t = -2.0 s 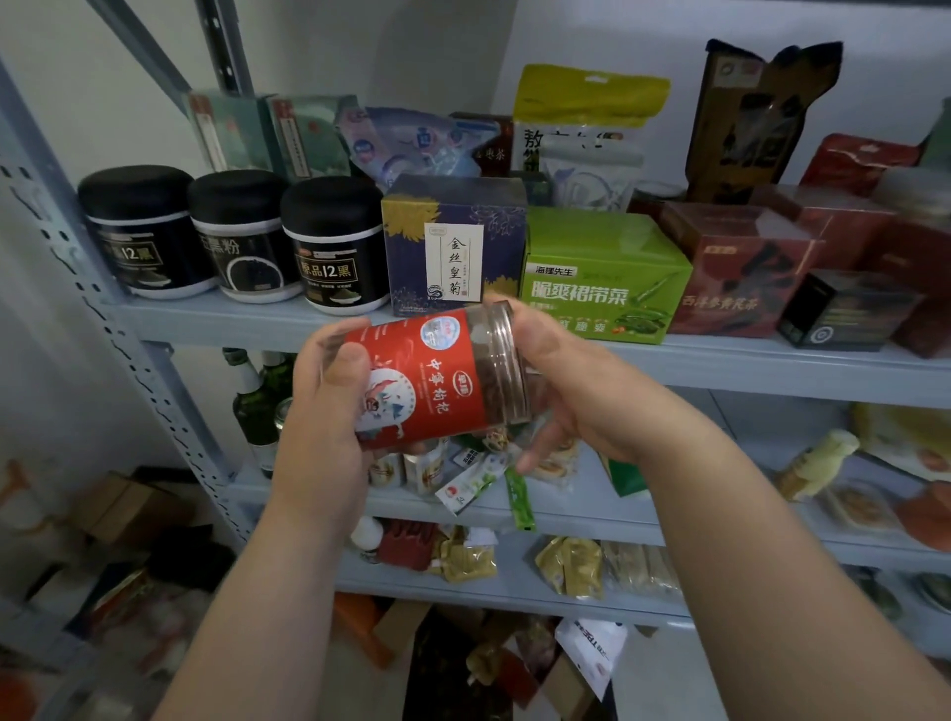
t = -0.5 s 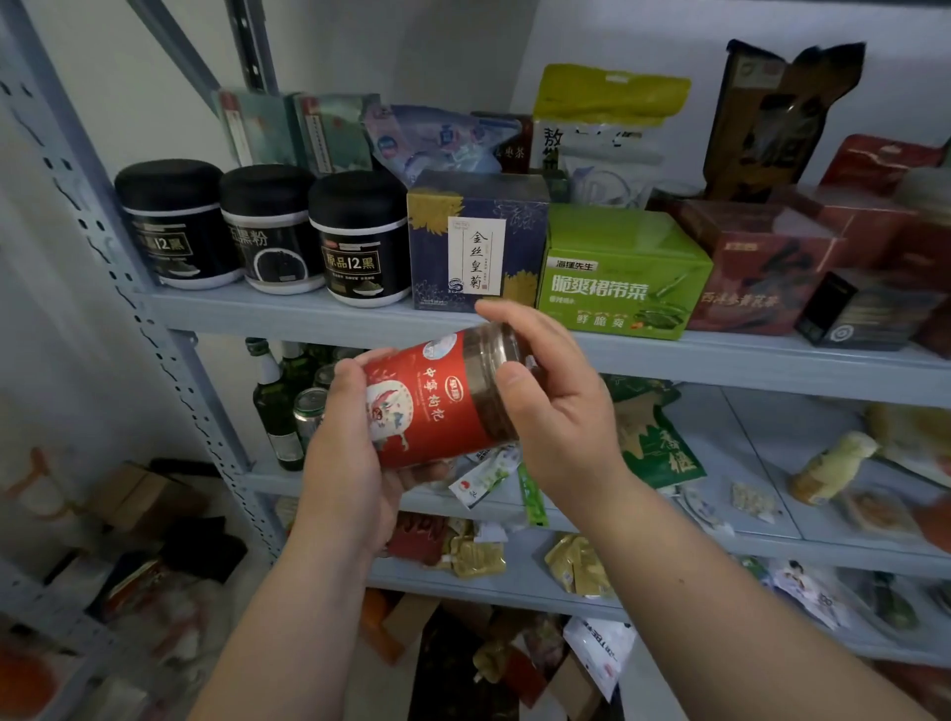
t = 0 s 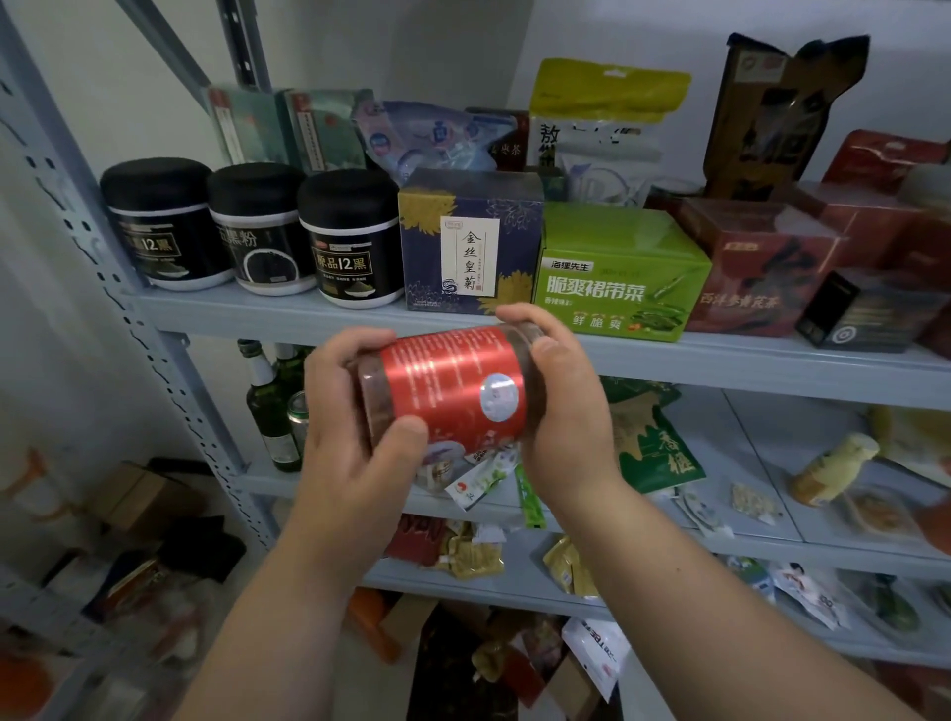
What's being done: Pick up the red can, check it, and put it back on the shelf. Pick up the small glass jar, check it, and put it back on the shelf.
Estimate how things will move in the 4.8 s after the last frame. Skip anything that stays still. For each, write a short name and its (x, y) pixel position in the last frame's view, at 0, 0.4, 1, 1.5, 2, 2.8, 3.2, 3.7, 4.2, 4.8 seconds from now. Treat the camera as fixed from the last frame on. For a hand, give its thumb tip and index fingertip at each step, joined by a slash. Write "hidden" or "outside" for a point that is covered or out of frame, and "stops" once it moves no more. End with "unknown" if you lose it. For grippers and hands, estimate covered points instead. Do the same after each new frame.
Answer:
clear can with red label: (450, 389) (461, 393) (548, 341) (713, 152) (758, 127) (688, 192) stops
small dark glass jar with gold label: hidden hidden hidden hidden hidden hidden hidden (751, 211) (801, 150) (843, 125)
left hand: (406, 379)/(391, 329) (460, 386)/(427, 318) (530, 333)/(506, 282) (666, 130)/(650, 83) (769, 228)/(736, 195) (759, 278)/(748, 227) (792, 179)/(775, 155) (748, 238)/(729, 221) (810, 153)/(808, 115) (814, 99)/(789, 83)
right hand: (525, 347)/(495, 322) (531, 346)/(502, 324) (606, 295)/(571, 275) (771, 154)/(762, 74) (753, 128)/(782, 51) (730, 167)/(698, 167) (791, 187)/(781, 186) (796, 219)/(811, 215) (802, 212)/(794, 182) (867, 179)/(851, 155)

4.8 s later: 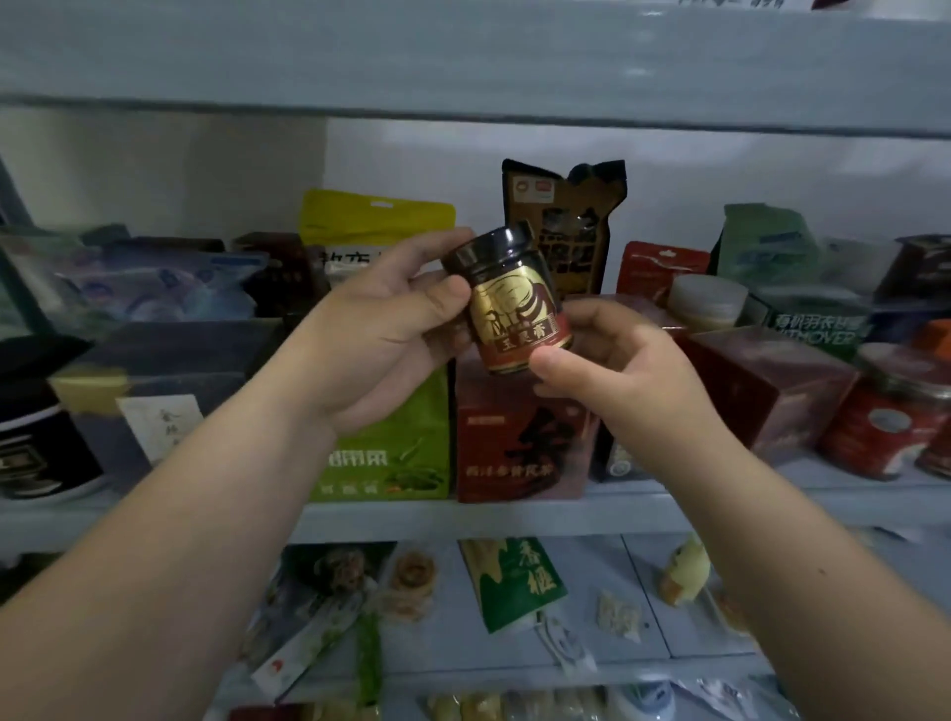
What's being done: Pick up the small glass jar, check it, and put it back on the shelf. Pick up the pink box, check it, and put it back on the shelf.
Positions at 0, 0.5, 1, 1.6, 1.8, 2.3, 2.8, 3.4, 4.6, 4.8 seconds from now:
small dark glass jar with gold label: (510, 297) (406, 394) (331, 437) (480, 347) (527, 298) (559, 287) (514, 328) hidden hidden hidden
pink box with white lines: (654, 317) (654, 317) (654, 317) (654, 317) (654, 317) (654, 317) (654, 317) (654, 317) (624, 356) (641, 332)
left hand: (461, 280)/(471, 246) (357, 361)/(383, 323) (291, 409)/(370, 397) (481, 325)/(465, 304) (579, 303)/(523, 248) (560, 391)/(554, 342) (563, 382)/(552, 344) (545, 442)/(550, 346) (662, 365)/(623, 298) (680, 345)/(634, 270)
right hand: (525, 364)/(534, 322) (411, 502)/(437, 432) (331, 526)/(398, 443) (507, 296)/(495, 286) (545, 279)/(523, 249) (547, 288)/(559, 270) (527, 344)/(536, 338) (617, 362)/(609, 321) (704, 352)/(691, 334) (707, 352)/(695, 340)

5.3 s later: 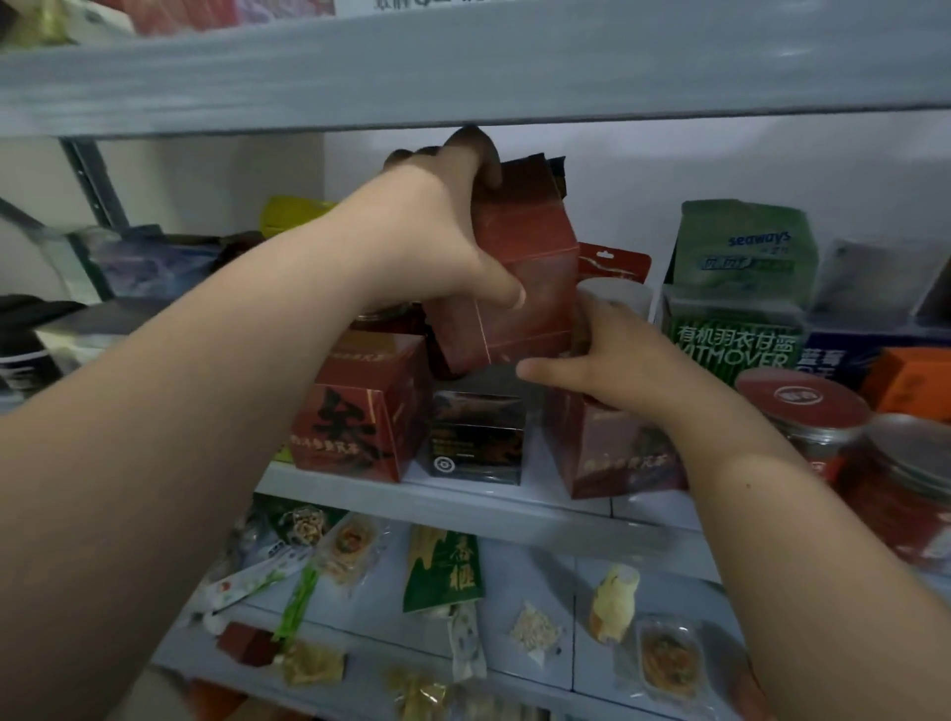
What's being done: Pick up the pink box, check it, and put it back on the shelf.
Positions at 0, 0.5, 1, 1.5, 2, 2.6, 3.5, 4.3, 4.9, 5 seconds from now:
pink box with white lines: (502, 268) (381, 355) (26, 558) outside outside outside outside (198, 552) (457, 268) (443, 266)
left hand: (527, 297)/(493, 186) (228, 350)/(280, 259) outside outside outside outside outside outside/(117, 428) (405, 341)/(376, 267) (390, 359)/(374, 328)
right hand: (505, 363)/(531, 323) (375, 374)/(406, 326) (132, 546)/(99, 568) outside/(50, 641) outside/(3, 658) outside outside/(41, 653) (212, 631)/(251, 467) (450, 340)/(480, 233) (453, 339)/(469, 240)

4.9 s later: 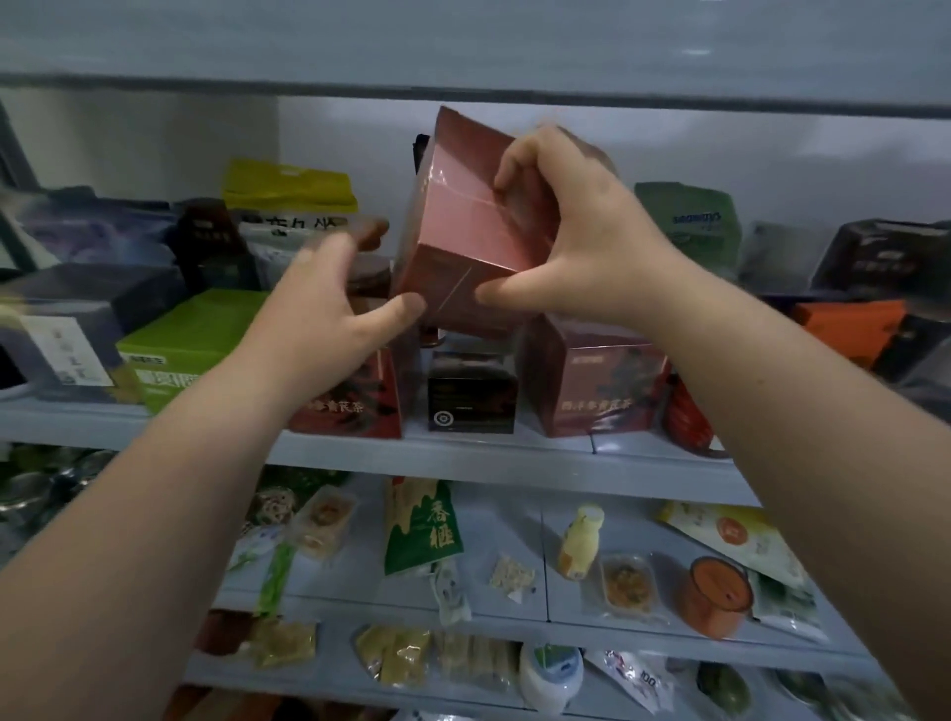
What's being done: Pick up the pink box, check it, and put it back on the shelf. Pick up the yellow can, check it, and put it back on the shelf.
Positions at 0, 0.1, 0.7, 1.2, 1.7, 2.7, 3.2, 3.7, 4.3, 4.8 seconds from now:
pink box with white lines: (475, 226) (463, 224) (460, 305) (467, 308) (486, 318) (486, 318) (486, 318) (486, 318) hidden hidden
yellow can with translucent white lid: (582, 269) (582, 269) (582, 269) (582, 269) (582, 269) (598, 210) (383, 265) outside outside outside
translucent white plastic lid: (583, 263) (583, 263) (583, 263) (583, 263) (583, 263) (595, 179) (327, 196) outside outside outside
left hand: (426, 294)/(388, 227) (407, 314)/(381, 287) (436, 419)/(460, 349) (444, 414)/(462, 347) (503, 309)/(493, 261) (615, 214)/(574, 172) (352, 237)/(295, 161) outside outside outside
right hand: (481, 287)/(506, 193) (474, 290)/(488, 200) (462, 331)/(456, 271) (466, 330)/(459, 282) (542, 330)/(559, 303) (561, 366)/(602, 307) (379, 379)/(458, 249) outside outside outside

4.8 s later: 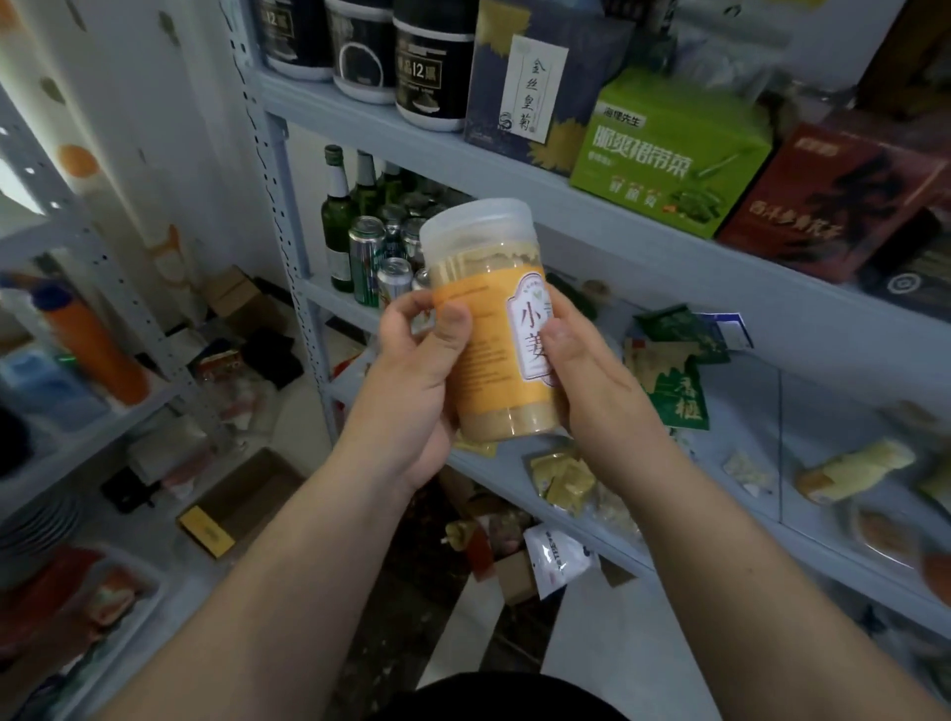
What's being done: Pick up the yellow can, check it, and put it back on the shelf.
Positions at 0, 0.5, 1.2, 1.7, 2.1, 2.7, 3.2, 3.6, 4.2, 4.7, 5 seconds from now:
yellow can with translucent white lid: (495, 320) (553, 382) (479, 410) (465, 435) (465, 439) (460, 451) (479, 436) (492, 435) (470, 424) (550, 400) (675, 305)
translucent white plastic lid: (477, 229) (549, 313) (552, 389) (528, 423) (538, 429) (586, 407) (607, 408) (568, 419) (539, 419) (619, 380) (759, 239)
left hand: (479, 301)/(452, 295) (499, 346)/(520, 334) (458, 432)/(427, 363) (410, 396)/(419, 403) (410, 413)/(418, 403) (403, 424)/(451, 432) (408, 414)/(452, 421) (414, 394)/(453, 401) (389, 372)/(423, 382) (481, 364)/(500, 389) (621, 289)/(665, 327)
right hand: (544, 322)/(524, 284) (587, 326)/(518, 359) (549, 383)/(546, 366) (513, 417)/(514, 378) (518, 433)/(511, 374) (629, 370)/(565, 340) (635, 375)/(597, 343) (561, 408)/(553, 367) (543, 422)/(528, 364) (630, 343)/(599, 315) (772, 256)/(771, 188)

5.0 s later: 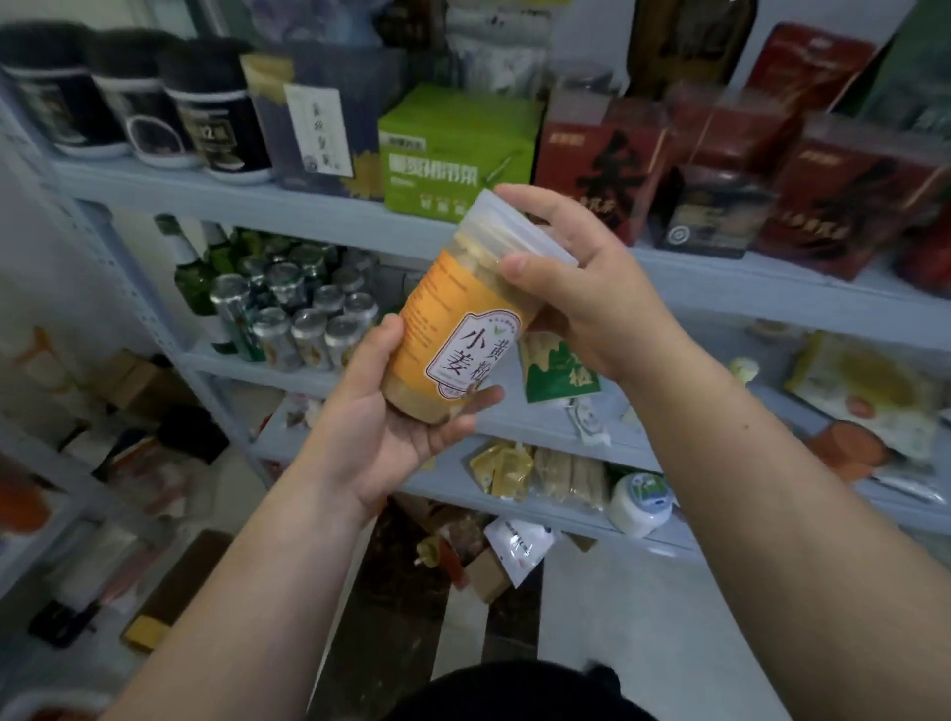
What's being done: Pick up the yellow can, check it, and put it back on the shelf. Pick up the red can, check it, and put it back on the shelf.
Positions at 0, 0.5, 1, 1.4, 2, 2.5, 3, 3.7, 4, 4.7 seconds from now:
yellow can with translucent white lid: (473, 309) (806, 75) outside (859, 41) (822, 91) stops
red-labelled can with red lid: (929, 256) (929, 256) (929, 256) (929, 256) (929, 256) (929, 256) outside (890, 230) (923, 234) (934, 253)
translucent white plastic lid: (517, 238) outside outside outside (832, 77) stops
left hand: (404, 313)/(469, 331) (720, 203)/(734, 153) (908, 193)/(938, 112) (897, 184)/(922, 131) (873, 195)/(914, 133) (881, 194)/(908, 142) outside outside outside outside
right hand: (498, 261)/(499, 197) (944, 11)/outside outside (870, 26)/outside (866, 73)/(850, 35) outside outside outside outside outside

